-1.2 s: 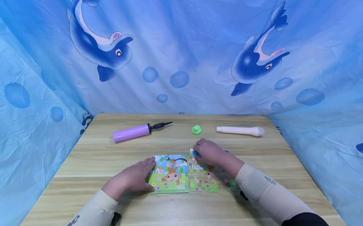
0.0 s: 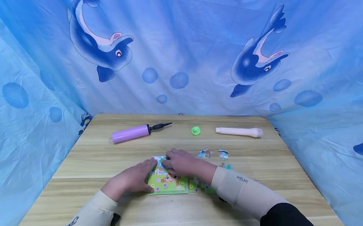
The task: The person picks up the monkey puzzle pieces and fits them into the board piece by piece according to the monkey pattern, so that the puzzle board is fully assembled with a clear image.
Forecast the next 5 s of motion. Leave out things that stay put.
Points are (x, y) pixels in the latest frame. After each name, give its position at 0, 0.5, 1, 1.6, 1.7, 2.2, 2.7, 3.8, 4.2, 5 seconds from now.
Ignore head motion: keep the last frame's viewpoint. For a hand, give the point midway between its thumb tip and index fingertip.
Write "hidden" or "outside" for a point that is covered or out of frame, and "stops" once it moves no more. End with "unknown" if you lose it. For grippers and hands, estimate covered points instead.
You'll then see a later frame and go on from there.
monkey tail puzzle piece: (205, 154) (205, 154) (203, 154) (201, 155) (198, 155) (180, 158) (168, 163) stops
right hand: (161, 169) (167, 162) (197, 153) (199, 158) (198, 158) (177, 163) (164, 165) (181, 152) (206, 149) (217, 157)

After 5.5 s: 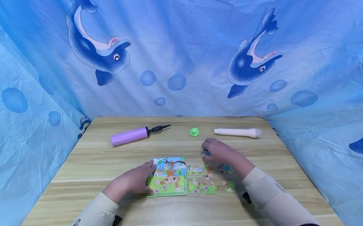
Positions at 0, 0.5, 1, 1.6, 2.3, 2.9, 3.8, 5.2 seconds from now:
tree branch puzzle piece: (206, 153) (180, 161) (176, 164) (176, 164) (179, 162) stops
little house puzzle piece: (195, 170) hidden hidden hidden (192, 169) (191, 169) (158, 175) (159, 173)
right hand: (201, 155) (175, 165) (171, 167) (169, 168) (193, 173) (187, 168) (157, 173) (157, 172)

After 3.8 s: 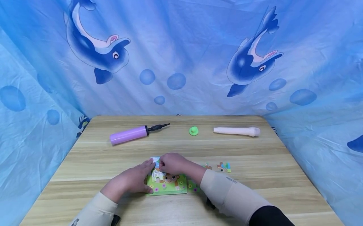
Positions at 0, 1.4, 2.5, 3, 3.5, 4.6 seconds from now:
monkey face puzzle piece: (208, 167) (208, 167) (208, 167) (208, 167) (207, 171) (177, 172)
right hand: (157, 172) (157, 172) (158, 170) (187, 156) (204, 174) (171, 168)

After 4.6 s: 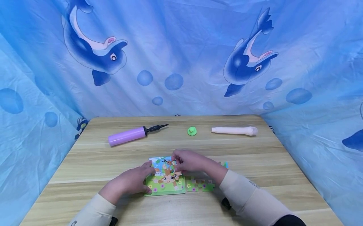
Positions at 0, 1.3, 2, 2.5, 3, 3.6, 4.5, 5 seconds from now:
monkey face puzzle piece: (175, 171) (167, 175) stops
monkey ear and tree puzzle piece: (222, 167) (222, 167) (221, 167) (221, 167) (220, 167) (206, 167) (177, 171) (177, 174)
left hand: (149, 186) (149, 185) (148, 179) unknown
right hand: (170, 167) (162, 174) (189, 160) (218, 166) (218, 168) (201, 164) (169, 171) (172, 184)

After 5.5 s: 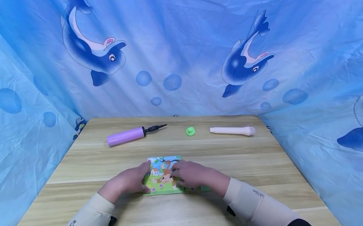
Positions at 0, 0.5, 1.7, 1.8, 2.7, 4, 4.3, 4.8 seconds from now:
flowery grass puzzle piece: (190, 185) (189, 185) (172, 179) (168, 179) (156, 183) stops
green grass puzzle piece: (205, 188) (205, 188) (205, 188) (205, 188) (205, 188) (205, 188) (206, 186) (201, 181)
left hand: (146, 178) (147, 179) (146, 187) (146, 187) (146, 182) stops
right hand: (170, 183) (188, 185) (168, 175) (163, 175) (153, 182) (189, 182) (202, 187) (194, 180)

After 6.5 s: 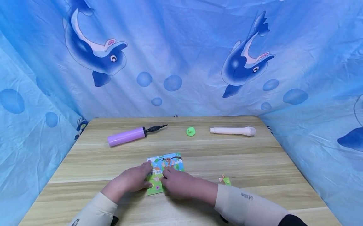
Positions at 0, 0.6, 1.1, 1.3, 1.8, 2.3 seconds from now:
grass and paw puzzle piece: (225, 181) (223, 182) (222, 183) (220, 182) (202, 178) (180, 177)
right hand: (160, 188) (182, 184) (220, 189) (216, 188) (198, 176) (176, 174)

